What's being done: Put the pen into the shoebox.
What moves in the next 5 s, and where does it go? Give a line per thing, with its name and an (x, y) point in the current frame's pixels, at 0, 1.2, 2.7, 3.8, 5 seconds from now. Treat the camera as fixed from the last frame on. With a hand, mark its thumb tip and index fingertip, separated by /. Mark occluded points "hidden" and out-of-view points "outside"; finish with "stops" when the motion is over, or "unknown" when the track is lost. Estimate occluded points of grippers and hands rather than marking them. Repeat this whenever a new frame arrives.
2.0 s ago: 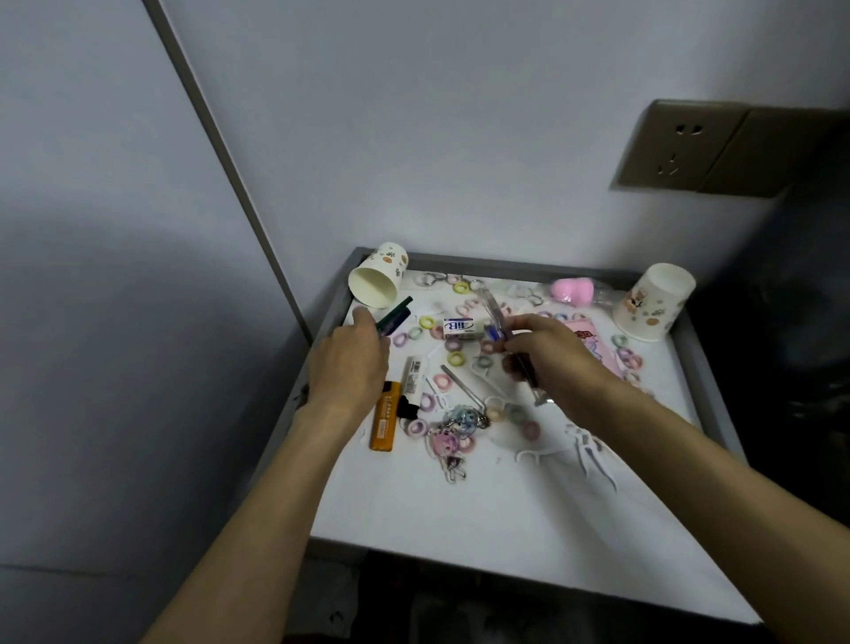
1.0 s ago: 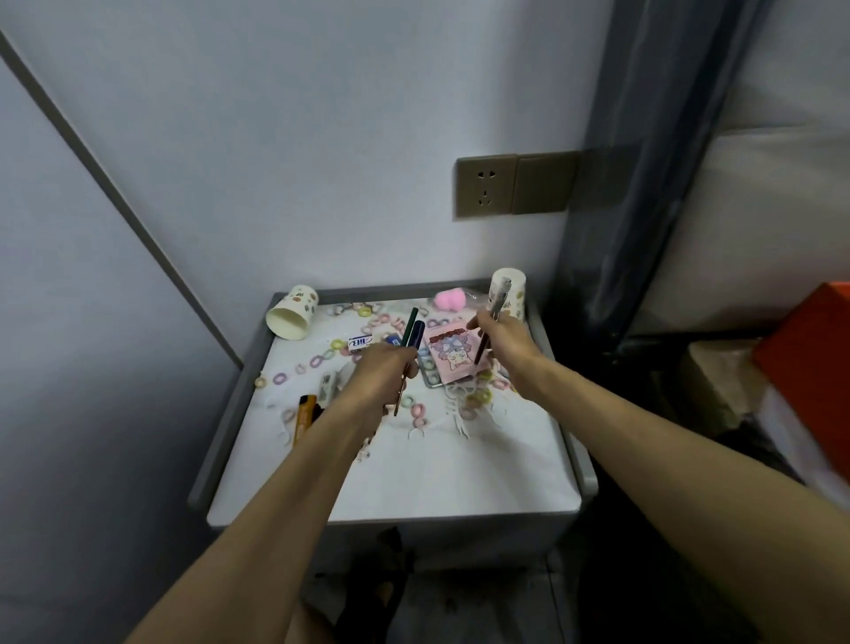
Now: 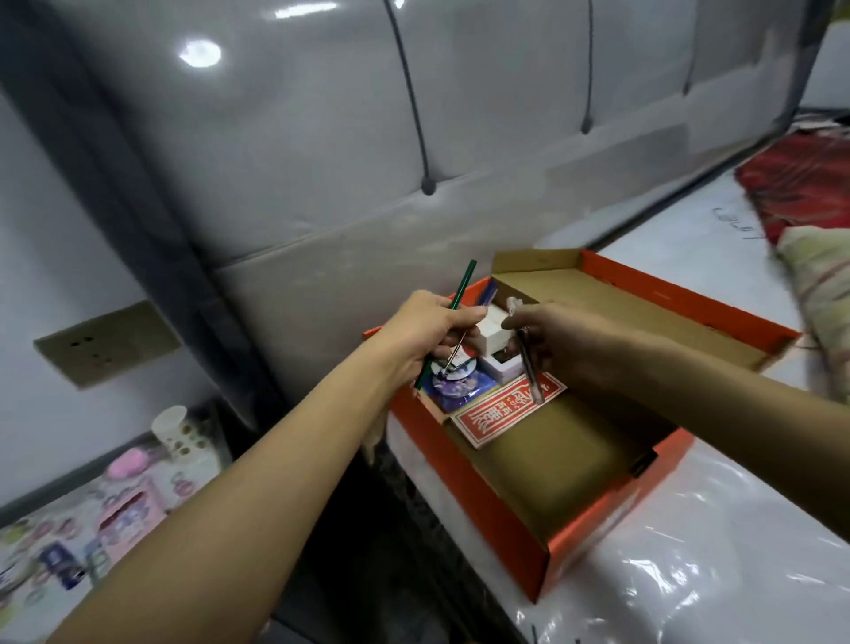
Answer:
green pencil: (445, 323) hidden (479, 398) stops
blue-handled screwdriver: (471, 323) (568, 392) (478, 359) (484, 360) hidden
clear pen: (525, 351) (583, 382) hidden (494, 394) (494, 394)
left hand: (483, 320)/(478, 331) (510, 381)/(509, 368) (470, 368)/(472, 367) (476, 368)/(477, 367) (476, 347)/(477, 359)
right hand: (505, 326)/(503, 335) (550, 353)/(562, 371) (518, 388)/(519, 394) (516, 357)/(515, 374) (525, 371)/(527, 387)

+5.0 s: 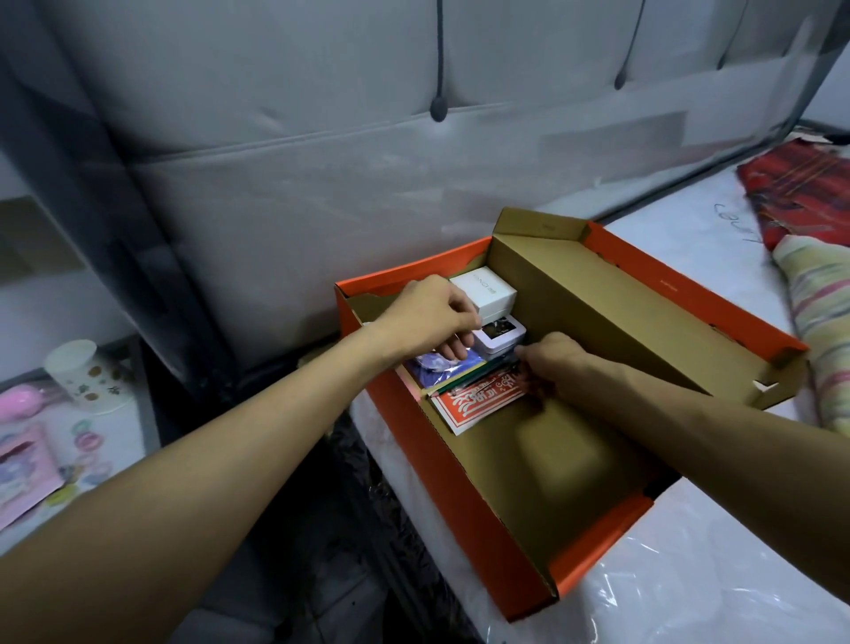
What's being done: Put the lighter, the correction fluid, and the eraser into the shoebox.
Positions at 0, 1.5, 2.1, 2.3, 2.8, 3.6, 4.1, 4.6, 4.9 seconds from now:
orange lighter: hidden outside outside outside (1, 361) (467, 302) (461, 308) (464, 312) (464, 314)
blue correction fluid: hidden outside outside outside (157, 358) (504, 388) (512, 384) (521, 381) (521, 381)
long white eraser: hidden outside outside outside (98, 346) (496, 330) (489, 336) (496, 342) (484, 342)
left hand: (474, 320)/(473, 333) outside outside outside (72, 374)/(68, 368) (486, 319)/(475, 315) (482, 327)/(469, 321) (490, 336)/(473, 333) (493, 339)/(468, 339)
right hand: (517, 352)/(519, 371) outside outside outside (241, 309)/(224, 318) (530, 358)/(531, 346) (497, 381)/(515, 368) (508, 321)/(501, 321) (479, 353)/(483, 343)

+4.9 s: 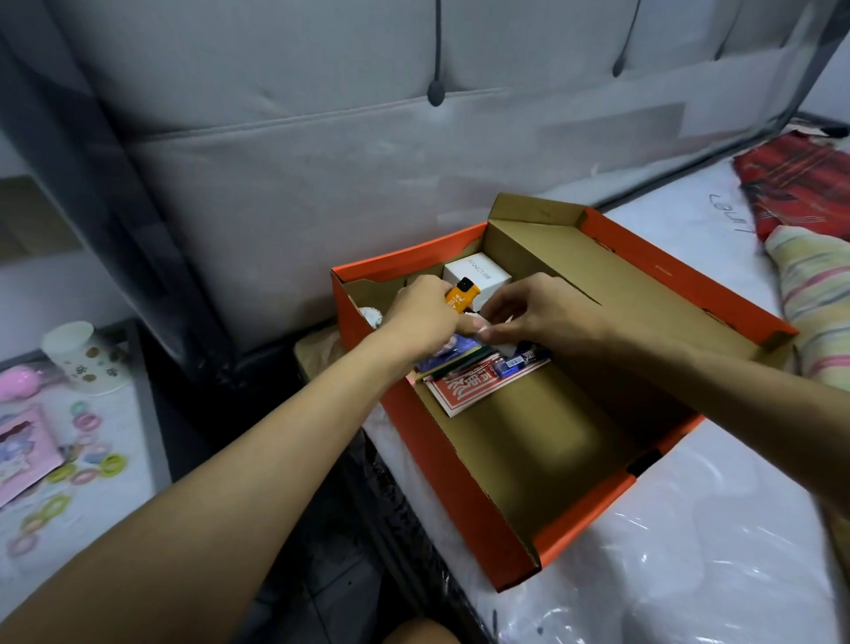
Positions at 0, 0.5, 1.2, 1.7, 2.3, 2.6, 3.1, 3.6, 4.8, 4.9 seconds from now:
orange lighter: (460, 296) (455, 291) (461, 294) (463, 300) (477, 314) (491, 316) (477, 318) (465, 385) stops
long white eraser: (479, 323) (549, 405) (530, 409) (524, 376) stops
left hand: (488, 321)/(463, 321) (475, 310)/(466, 308) (477, 314)/(471, 308) (468, 324)/(460, 321) (479, 324)/(477, 322) (471, 315)/(474, 316) (470, 333)/(472, 322) (451, 312)/(456, 317) (433, 295)/(447, 301) (415, 285)/(431, 289)
right hand: (474, 334)/(478, 325) (529, 381)/(526, 373) (529, 432)/(542, 408) (508, 387)/(538, 375) (487, 320)/(481, 311) (496, 322)/(494, 315) (499, 305)/(491, 299) (482, 359)/(486, 365) (473, 323)/(468, 323) (468, 302)/(464, 310)

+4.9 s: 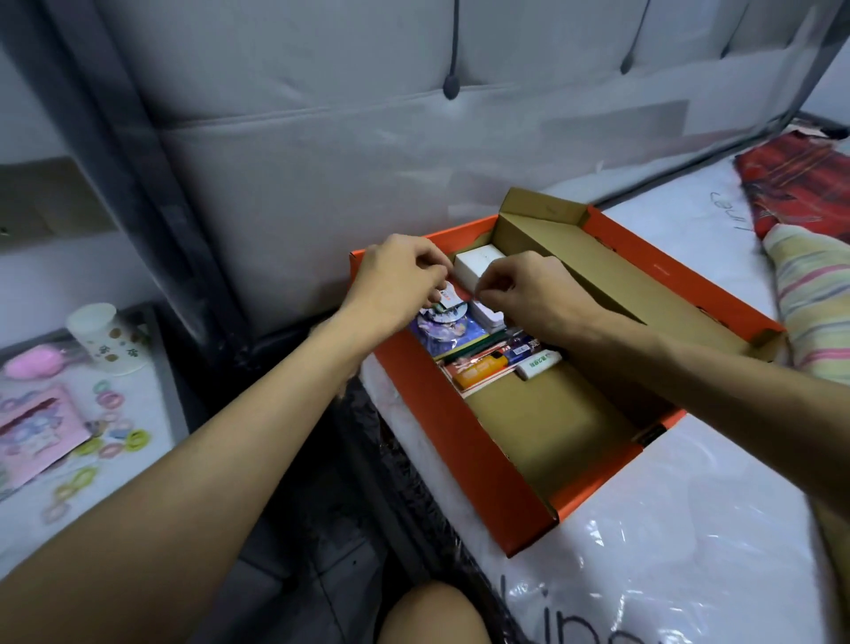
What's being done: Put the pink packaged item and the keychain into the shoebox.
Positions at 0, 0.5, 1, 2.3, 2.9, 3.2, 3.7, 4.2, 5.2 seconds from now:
pink cartoon packet: (35, 434) (35, 434) (35, 434) (22, 398) (49, 407) (50, 433) (61, 413) (98, 387) outside
pink sponge in clear wrapper: (35, 361) (35, 361) (35, 361) (35, 361) (35, 361) (35, 361) (35, 361) (55, 359) outside
left hand: (433, 273)/(449, 277) (41, 441)/(58, 442) outside outside outside outside outside (48, 371)/(14, 353) outside
right hand: (483, 290)/(479, 298) (125, 437)/(114, 442) outside outside/(30, 384) (16, 435)/(9, 417) (9, 450)/(3, 441) (27, 421)/(15, 413) (62, 389)/(60, 375) outside

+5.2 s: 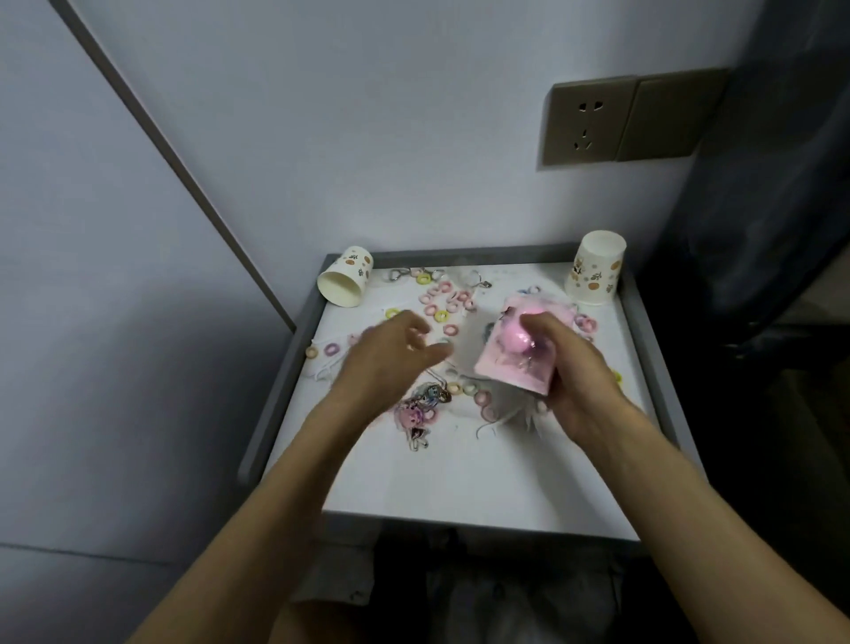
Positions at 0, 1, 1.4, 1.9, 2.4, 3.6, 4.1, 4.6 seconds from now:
pink cartoon packet: (523, 345) (574, 350) (590, 344) (609, 339) (634, 349) hidden outside outside
pink sponge in clear wrapper: (518, 332) (567, 341) (583, 334) (605, 330) (632, 342) hidden outside hidden
metal hex key: (436, 376) (435, 375) (451, 332) (500, 335) (520, 306) outside outside outside
metal hex key: (494, 355) (494, 355) (494, 355) (494, 355) (520, 320) outside outside outside
left hand: (453, 347)/(432, 332) (423, 370)/(428, 365) (424, 331)/(436, 322) (488, 348)/(486, 341) (503, 317)/(493, 317) outside outside outside
right hand: (520, 322)/(510, 328) (565, 335)/(552, 337) (583, 331)/(568, 331) (597, 326)/(586, 318) (618, 341)/(601, 329) unknown

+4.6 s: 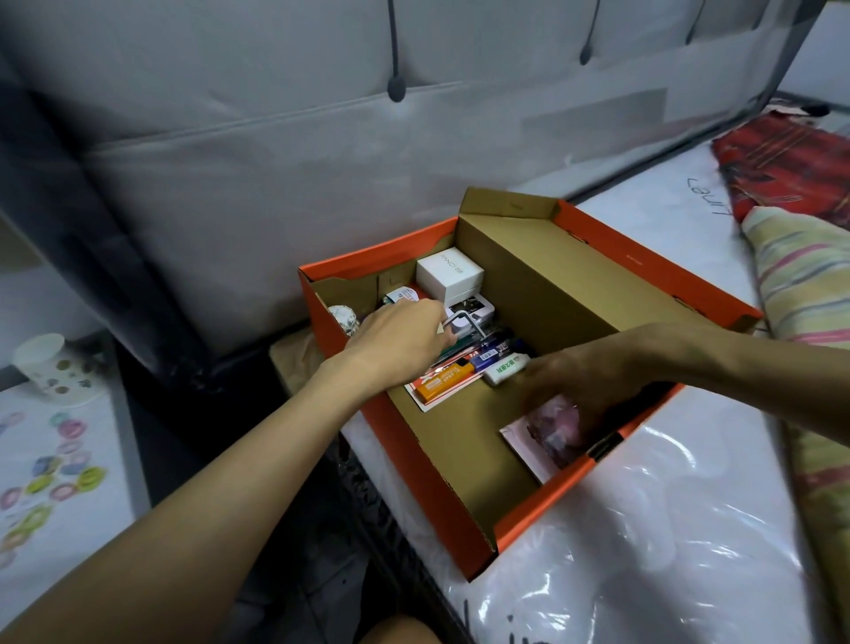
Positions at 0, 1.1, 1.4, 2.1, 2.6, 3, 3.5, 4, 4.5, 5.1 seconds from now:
metal hex key: (458, 316) (454, 308) (448, 317) (451, 312) (456, 314) (496, 384) (511, 405) (512, 405) (512, 405) (509, 397)
metal hex key: (464, 324) (461, 314) (454, 324) (456, 317) (460, 317) (493, 388) (504, 397) (507, 389) hidden hidden
left hand: (455, 330)/(441, 333) (450, 324)/(452, 342) (451, 325)/(448, 347) (454, 322)/(454, 341) (452, 328)/(453, 346) stops
right hand: (547, 421)/(510, 394) (473, 319)/(468, 307) (475, 311)/(469, 310) (464, 306)/(466, 307) (467, 310)/(469, 313) (510, 374)/(514, 372) (531, 382)/(530, 368) (524, 361)/(523, 357) (519, 351)/(525, 351) (525, 369)/(524, 357)

